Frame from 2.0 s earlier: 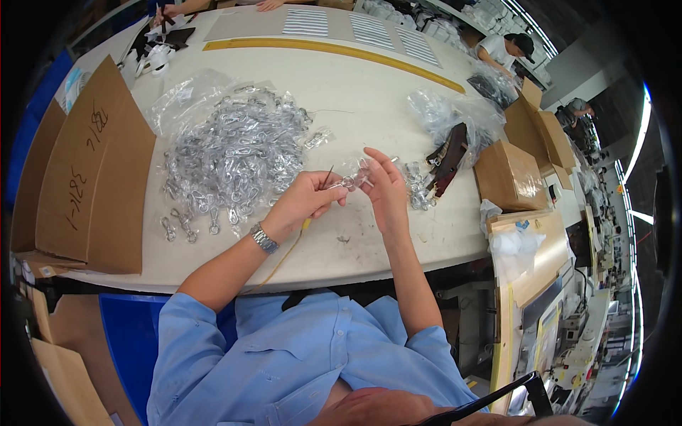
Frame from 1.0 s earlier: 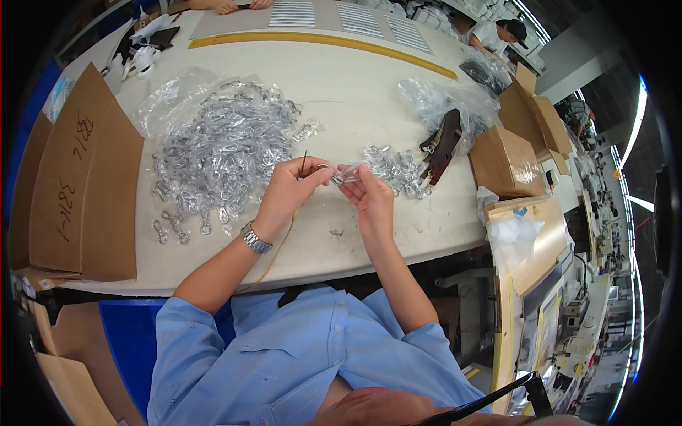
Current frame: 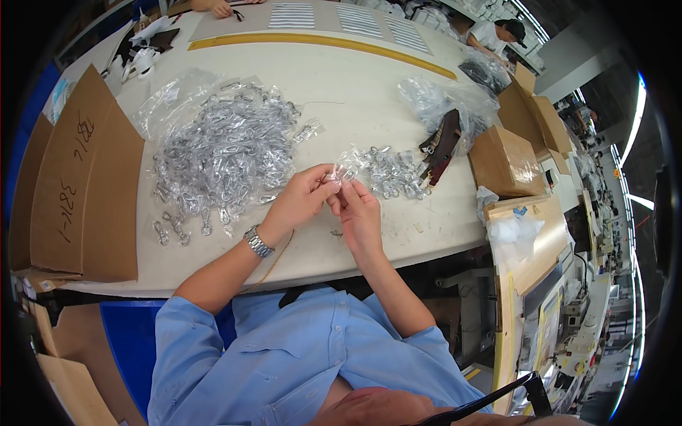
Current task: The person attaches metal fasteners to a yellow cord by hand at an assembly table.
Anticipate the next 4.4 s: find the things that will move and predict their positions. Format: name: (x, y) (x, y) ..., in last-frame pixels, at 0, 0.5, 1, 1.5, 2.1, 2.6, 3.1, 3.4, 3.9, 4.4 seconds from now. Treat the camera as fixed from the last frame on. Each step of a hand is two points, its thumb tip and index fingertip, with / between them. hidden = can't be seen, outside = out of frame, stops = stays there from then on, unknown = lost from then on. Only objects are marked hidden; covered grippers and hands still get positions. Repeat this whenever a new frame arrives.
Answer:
pointed tool with yellow cord: (293, 231) (286, 225) (295, 220) (286, 230) (270, 232) (268, 213) (271, 217) (277, 228) (268, 232) (272, 233)
metal snap hook in clear wrapper: (341, 177) (337, 199) (336, 196) (343, 201) (357, 187) hidden hidden hidden hidden hidden
metal snap hook in clear wrapper: hidden hidden hidden (307, 177) (307, 180) (306, 183) (336, 189) (334, 193) (338, 194) (343, 203)
left hand: (334, 182)/(336, 165) (336, 189)/(334, 191) (336, 197)/(334, 193) (332, 197)/(348, 185) (326, 183)/(333, 185) (302, 150)/(310, 155) (324, 176)/(323, 184) (332, 193)/(327, 192) (331, 193)/(319, 196) (331, 201)/(317, 204)
right hand: (349, 180)/(337, 178) (342, 192)/(330, 200) (349, 199)/(333, 211) (351, 200)/(341, 208) (359, 190)/(355, 188) (313, 193)/(322, 191) (347, 181)/(346, 184) (346, 186)/(346, 188) (329, 204)/(329, 203) (343, 207)/(338, 214)

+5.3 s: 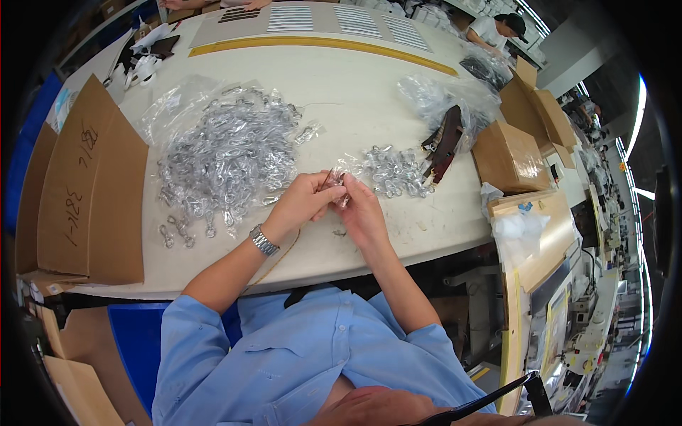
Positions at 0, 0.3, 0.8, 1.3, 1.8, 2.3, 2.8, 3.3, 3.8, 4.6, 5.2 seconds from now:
pointed tool with yellow cord: (299, 230) (298, 228) (300, 222) (293, 232) (296, 235) (300, 229) (295, 220) (289, 235) (281, 230) (294, 238) (286, 200)
metal snap hook in clear wrapper: (341, 192) (346, 195) (344, 186) (336, 179) (341, 184) (343, 184) (349, 196) (333, 199) (337, 203) (345, 194) hidden
left hand: (345, 190)/(340, 198) (339, 202)/(340, 206) (334, 187)/(338, 187) (331, 180)/(332, 179) (336, 187)/(339, 174) (336, 186)/(340, 171) (334, 181)/(343, 180) (336, 193)/(329, 194) (331, 199)/(346, 193) (338, 197)/(352, 195) (297, 150)/(308, 153)
right hand: (351, 178)/(335, 177) (359, 178)/(339, 177) (373, 177)/(353, 180) (368, 176)/(349, 178) (366, 176)/(345, 175) (362, 175)/(342, 174) (358, 186)/(342, 191) (332, 210)/(330, 215) (340, 211)/(337, 224) (350, 197)/(342, 211) (309, 144)/(307, 135)

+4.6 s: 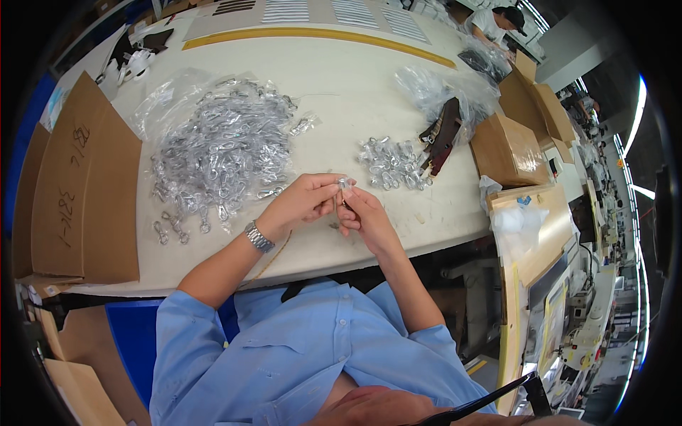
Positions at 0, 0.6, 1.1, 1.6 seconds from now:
pointed tool with yellow cord: (291, 231) (283, 192) (265, 210) (271, 216)
metal snap hook in clear wrapper: (304, 126) (299, 126) (316, 160) (330, 206)
left hand: (336, 190)/(351, 187) (294, 142)/(306, 144) (302, 142)/(304, 143) (330, 178)/(318, 188)
right hand: (348, 190)/(340, 204) (306, 135)/(304, 126) (319, 159)/(317, 160) (332, 185)/(322, 186)

